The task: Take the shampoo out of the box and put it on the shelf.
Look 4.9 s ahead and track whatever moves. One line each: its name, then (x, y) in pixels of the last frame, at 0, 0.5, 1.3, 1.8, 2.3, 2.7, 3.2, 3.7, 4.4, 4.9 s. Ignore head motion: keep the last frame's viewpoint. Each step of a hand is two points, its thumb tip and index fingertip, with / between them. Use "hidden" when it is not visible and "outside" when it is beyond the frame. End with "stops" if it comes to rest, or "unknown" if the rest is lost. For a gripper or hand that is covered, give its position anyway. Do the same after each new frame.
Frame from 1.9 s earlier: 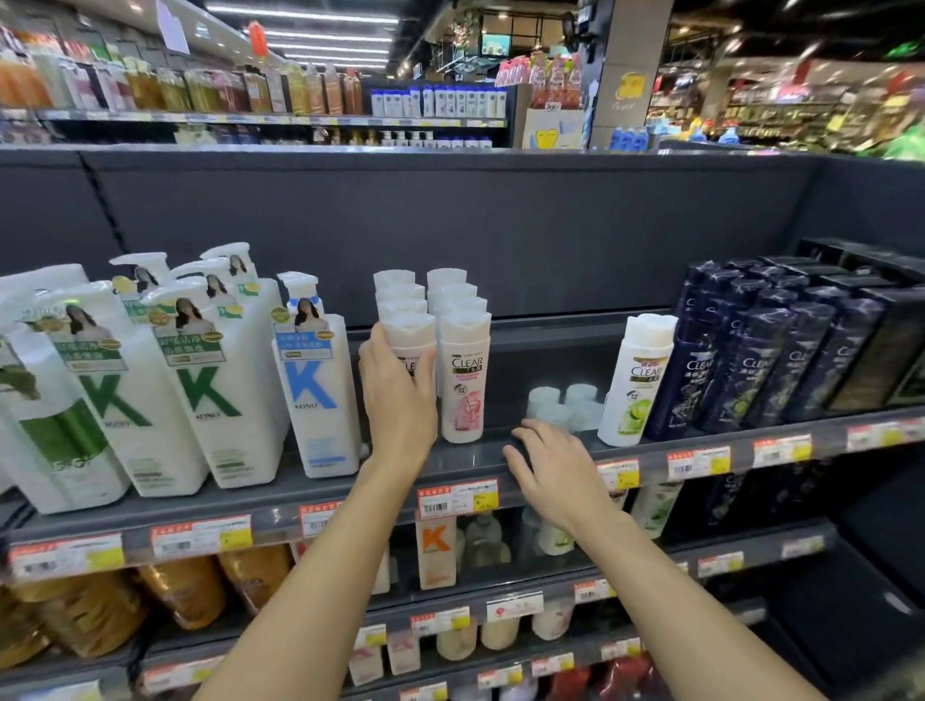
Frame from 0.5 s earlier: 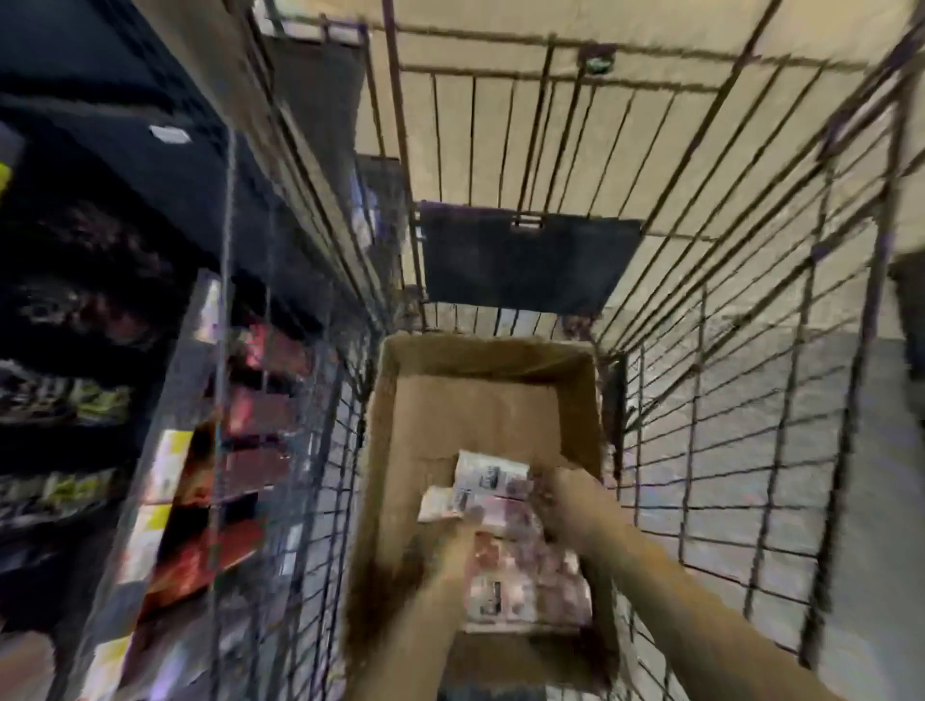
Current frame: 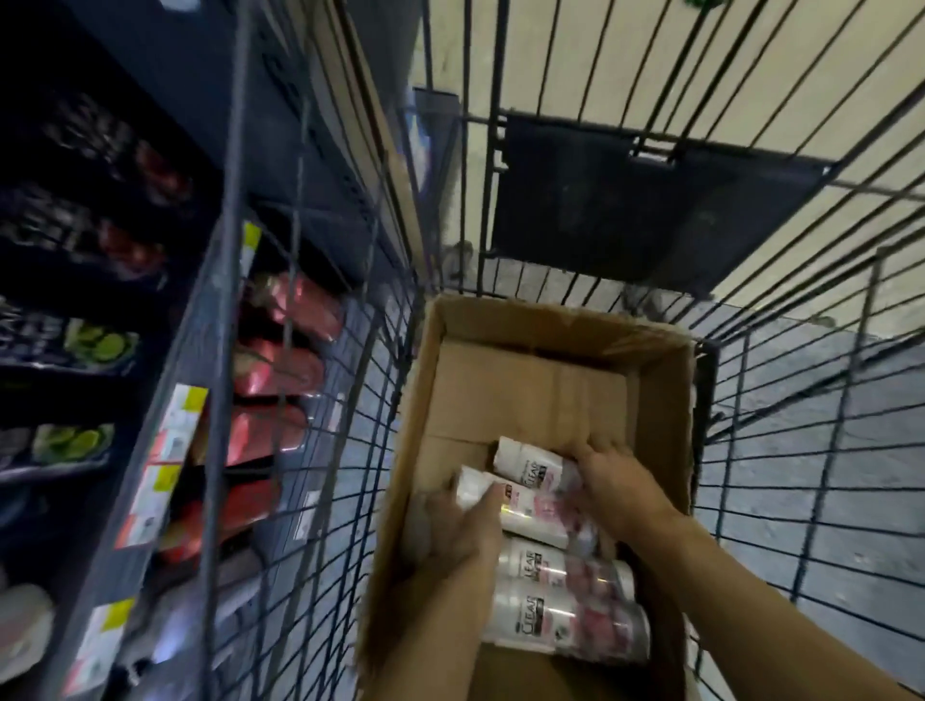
white and pink Clear shampoo bottle: (523, 510) outside hidden hidden hidden hidden hidden hidden hidden hidden
white and pink Clear shampoo bottle: (564, 572) (564, 572) (564, 572) (564, 572) (564, 572) (564, 572) (564, 572) (564, 572) (564, 572) (556, 546)
white and pink Clear shampoo bottle: (564, 623) (564, 623) (564, 623) (564, 623) (564, 623) (564, 623) (564, 623) (564, 623) (564, 623) (576, 599)
left hand: (505, 469)/(481, 483) outside/(79, 688) unknown
right hand: (558, 492)/(559, 450) outside/(428, 595) unknown

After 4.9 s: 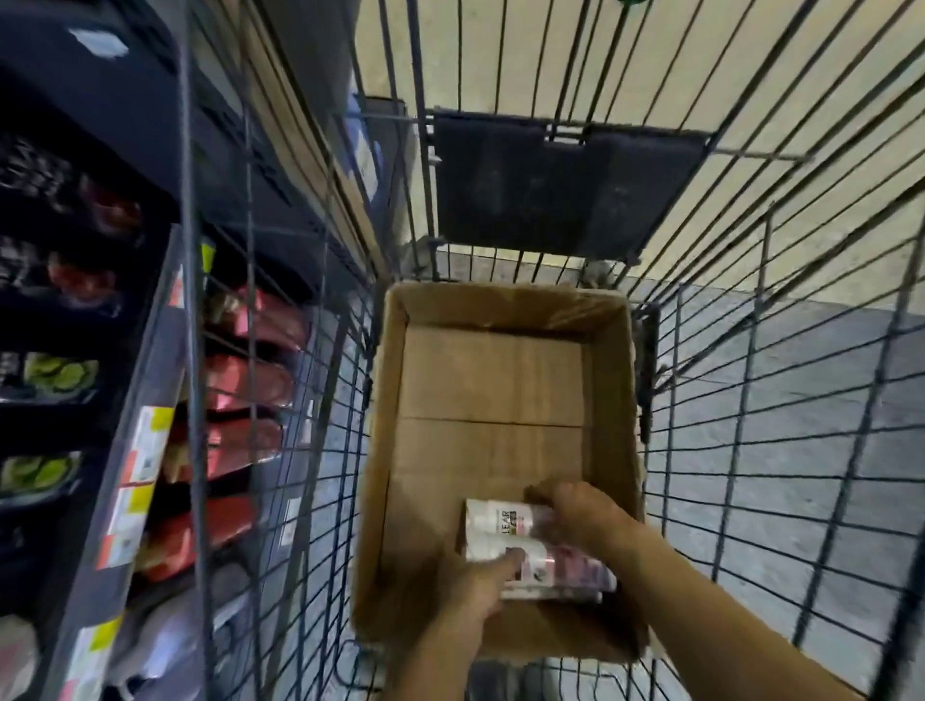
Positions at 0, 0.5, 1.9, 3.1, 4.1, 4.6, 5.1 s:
white and pink Clear shampoo bottle: (520, 520) (511, 488) hidden hidden hidden hidden hidden
white and pink Clear shampoo bottle: (539, 565) (491, 545) hidden hidden hidden hidden hidden
left hand: (526, 558)/(507, 556) (489, 532)/(453, 493) unknown
right hand: (533, 527)/(524, 502) (512, 508)/(515, 487) unknown

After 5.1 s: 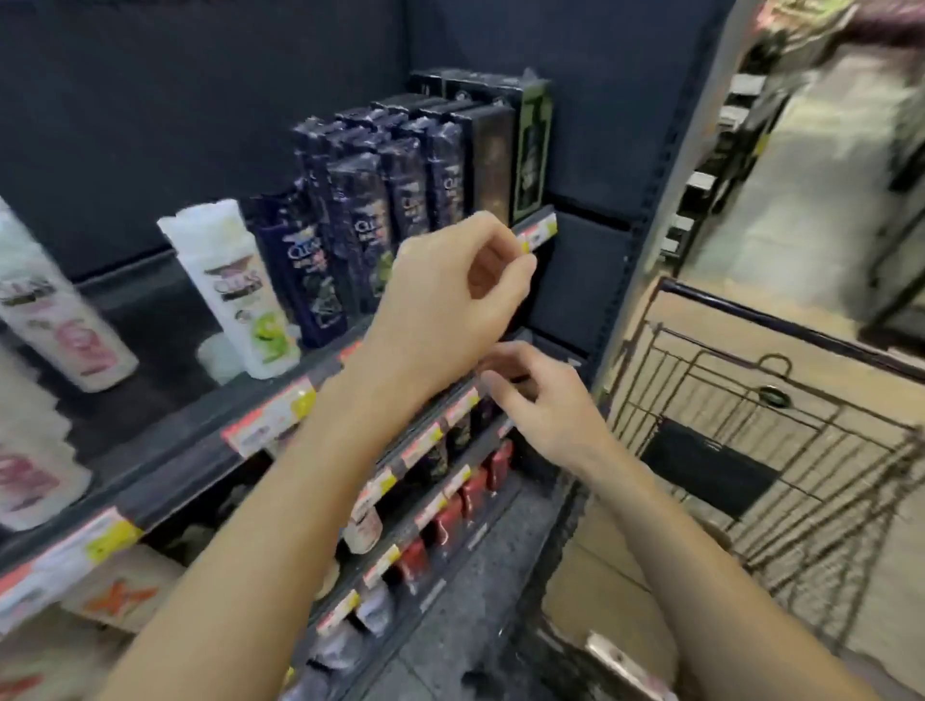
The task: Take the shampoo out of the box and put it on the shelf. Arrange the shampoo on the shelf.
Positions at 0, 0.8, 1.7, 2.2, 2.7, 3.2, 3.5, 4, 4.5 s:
white and pink Clear shampoo bottle: (630, 669) (627, 675) (638, 569) (678, 344) (378, 251) outside (37, 297) (70, 312) (58, 313)
left hand: (524, 256)/(513, 267) (612, 637)/(611, 650) (645, 546)/(638, 545) (671, 338)/(666, 327) (399, 213)/(387, 188) outside (17, 276)/outside outside outside
right hand: (482, 371)/(474, 357) (641, 645)/(646, 653) (643, 584)/(654, 578) (657, 379)/(669, 364) (395, 312)/(411, 275) (8, 375)/(58, 314) (67, 346)/(92, 307) (94, 367)/(101, 324) (85, 368)/(97, 321)

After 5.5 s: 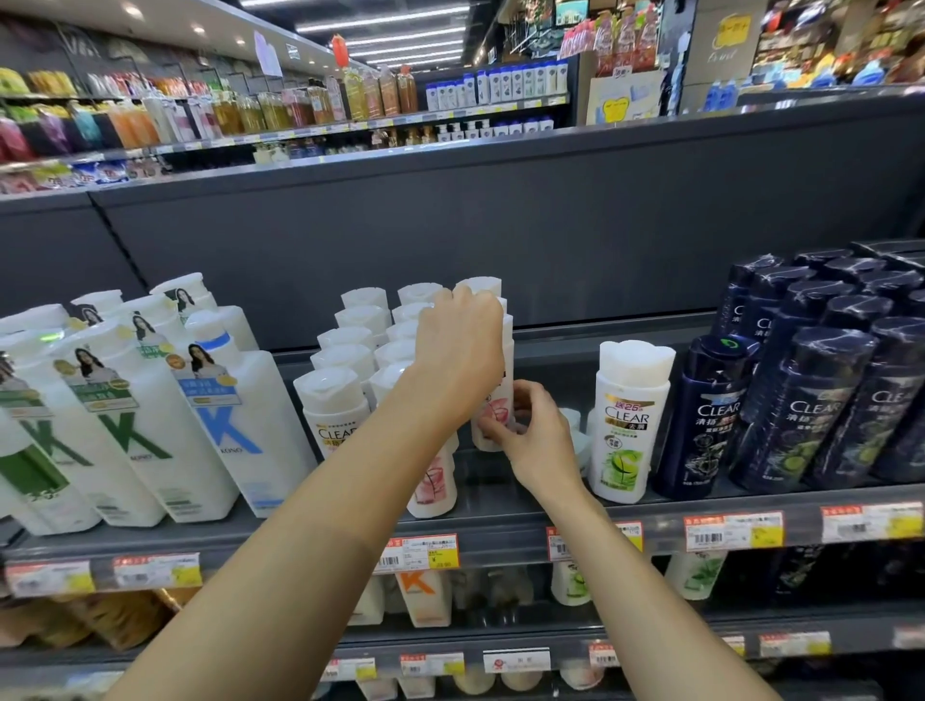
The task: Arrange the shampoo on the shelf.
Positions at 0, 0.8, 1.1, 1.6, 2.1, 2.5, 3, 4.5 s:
white and pink Clear shampoo bottle: (337, 426) (337, 426) (337, 426) (337, 426) (337, 426) (343, 448) (354, 443) (360, 430)
white and pink Clear shampoo bottle: (428, 470) (428, 470) (428, 470) (416, 442) (414, 430) stops
left hand: (470, 339)/(479, 331) (268, 501)/(276, 485) (298, 584)/(291, 563) (318, 552)/(321, 530) (331, 529)/(330, 503) (340, 507)/(312, 454) (361, 481)/(314, 427) (368, 462)/(352, 426)
right hand: (482, 417)/(505, 384) (439, 431)/(451, 395) (384, 491)/(424, 409) (395, 488)/(451, 419) (400, 475)/(451, 413) (400, 475)/(457, 414) (408, 470)/(436, 428) (443, 527)/(459, 492)

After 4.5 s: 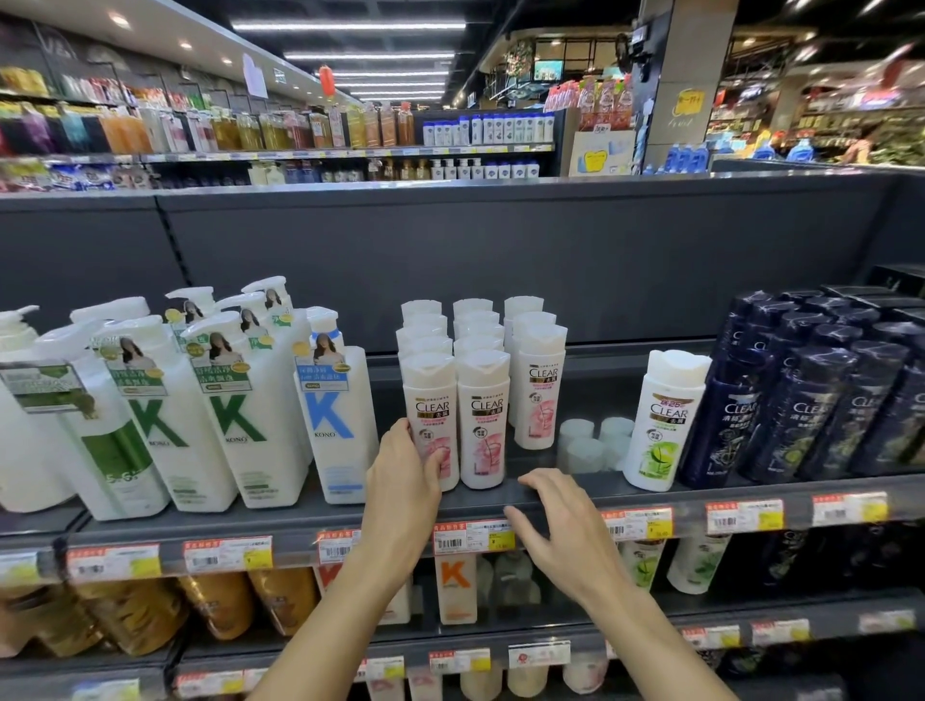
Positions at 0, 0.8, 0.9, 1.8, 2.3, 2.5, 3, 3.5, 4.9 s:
left hand: (441, 450)/(425, 418) (442, 450)/(424, 421) (442, 458)/(405, 415) (431, 456)/(431, 458) (437, 452)/(436, 451) (443, 448)/(442, 442) (442, 297)/(434, 296) (431, 345)/(432, 336) (420, 337)/(442, 323)
right hand: (508, 509)/(516, 480) (507, 510)/(511, 490) (517, 463)/(519, 456) (467, 351)/(473, 340) (474, 350)/(474, 341) (479, 348)/(482, 343) (474, 326)/(479, 314) (493, 328)/(495, 325) (501, 318)/(495, 319)

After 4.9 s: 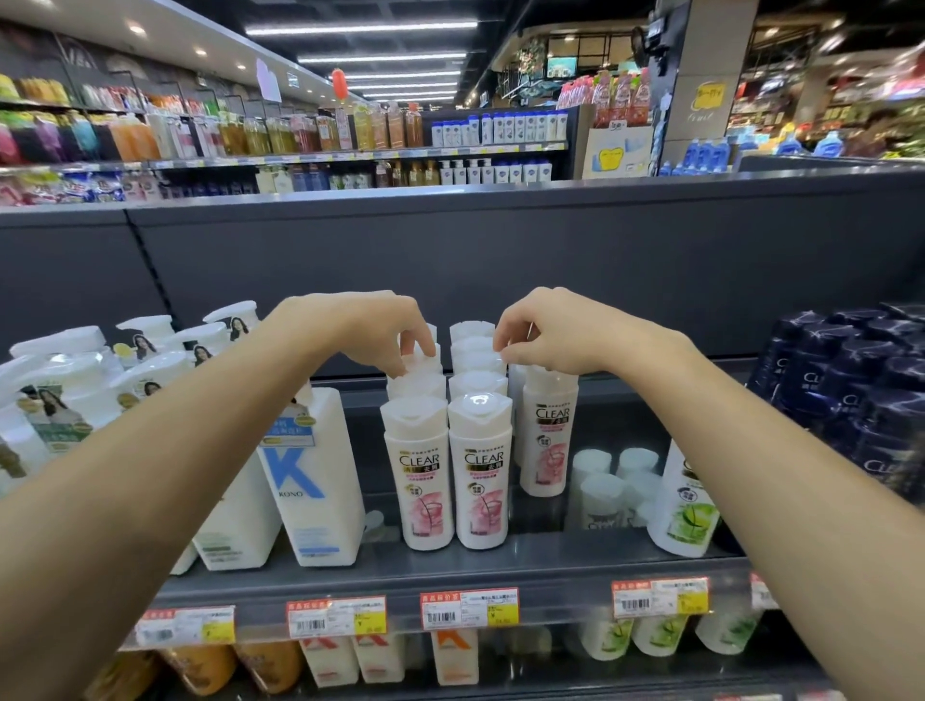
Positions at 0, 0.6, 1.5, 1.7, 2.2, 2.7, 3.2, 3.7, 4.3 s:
left hand: (408, 372)/(435, 353) (409, 371)/(436, 359) (413, 348)/(411, 345) (426, 348)/(425, 342) (428, 344)/(432, 342) (436, 340)/(441, 343) (428, 348)/(436, 343) (421, 346)/(433, 345) (404, 331)/(422, 321)
right hand: (502, 351)/(495, 351) (497, 351)/(488, 352) (496, 338)/(484, 344) (498, 338)/(484, 342) (498, 336)/(482, 340) (495, 339)/(482, 345) (493, 327)/(477, 334) (488, 327)/(474, 333) (497, 312)/(485, 324)

